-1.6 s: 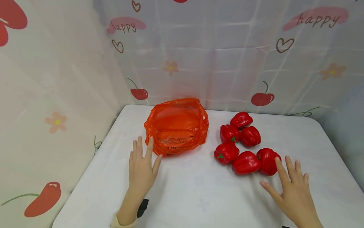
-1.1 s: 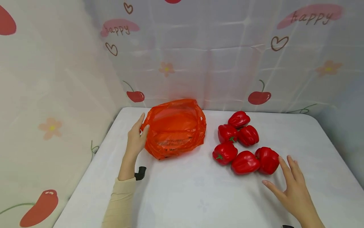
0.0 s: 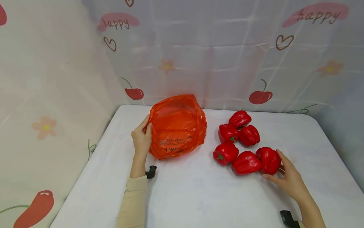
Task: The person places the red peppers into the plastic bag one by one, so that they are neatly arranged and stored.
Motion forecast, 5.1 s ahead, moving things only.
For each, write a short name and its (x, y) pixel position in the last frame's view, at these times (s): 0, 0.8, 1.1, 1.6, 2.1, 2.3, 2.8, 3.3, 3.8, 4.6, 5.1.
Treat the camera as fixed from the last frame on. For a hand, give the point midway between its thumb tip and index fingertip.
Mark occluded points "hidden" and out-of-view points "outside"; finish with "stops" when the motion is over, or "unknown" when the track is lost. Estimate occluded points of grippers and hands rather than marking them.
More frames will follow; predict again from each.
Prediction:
red bell pepper: (269, 160) (269, 160) (274, 156) (266, 135) (224, 113) (204, 111) (181, 116) (176, 124) (174, 126) stops
right hand: (270, 163) (271, 162) (278, 157) (270, 137) (228, 115) (208, 112) (184, 116) (178, 123) (177, 125) (185, 123) (219, 128)

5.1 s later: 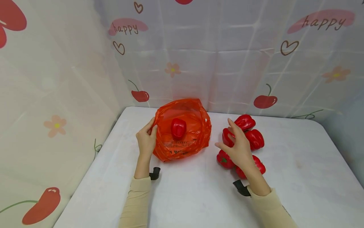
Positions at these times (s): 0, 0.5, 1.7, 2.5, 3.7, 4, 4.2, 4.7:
red bell pepper: (256, 167) (256, 167) (250, 167) (244, 133) (187, 129) (183, 132) (182, 132) (179, 131)
right hand: (224, 131) (255, 146) (251, 165) (249, 130) (188, 126) (186, 130) (185, 130) (182, 129)

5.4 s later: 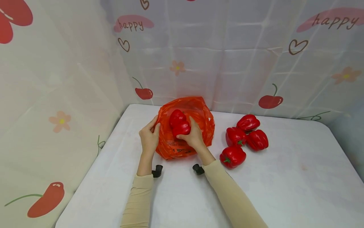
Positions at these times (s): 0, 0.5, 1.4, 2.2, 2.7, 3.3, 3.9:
red bell pepper: (233, 156) (233, 156) (233, 156) (233, 156) (232, 156) (233, 156) (229, 143)
right hand: (185, 125) (190, 123) (248, 136) (240, 153) (237, 154) (237, 154) (235, 141)

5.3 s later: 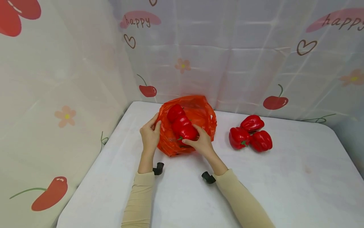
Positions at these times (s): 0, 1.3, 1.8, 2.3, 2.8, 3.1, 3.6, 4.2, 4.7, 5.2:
red bell pepper: (261, 141) (261, 141) (261, 141) (261, 141) (261, 141) (263, 140) (262, 140) (263, 141) (265, 134) (234, 110)
right hand: (190, 132) (203, 136) (244, 132) (269, 130) (268, 134) (267, 137) (266, 138) (268, 138) (271, 130) (240, 107)

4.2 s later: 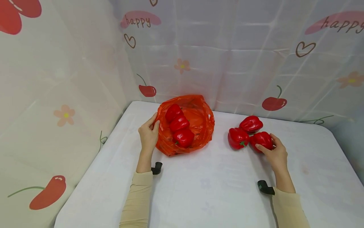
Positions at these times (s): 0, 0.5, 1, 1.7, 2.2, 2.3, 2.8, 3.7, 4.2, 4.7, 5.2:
red bell pepper: (262, 141) (263, 134) (234, 110) (196, 106) (196, 114) (196, 115) (197, 116) stops
right hand: (267, 139) (269, 131) (239, 108) (200, 105) (199, 112) (199, 113) unknown

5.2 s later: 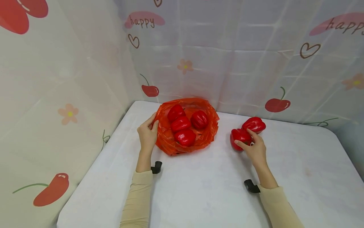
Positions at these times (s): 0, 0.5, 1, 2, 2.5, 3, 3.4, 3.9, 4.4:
red bell pepper: (241, 139) (243, 136) (226, 115) (170, 120) (168, 125) (169, 129) stops
right hand: (245, 134) (248, 132) (231, 113) (172, 118) (168, 125) (170, 126) (171, 125) (185, 117) (228, 105)

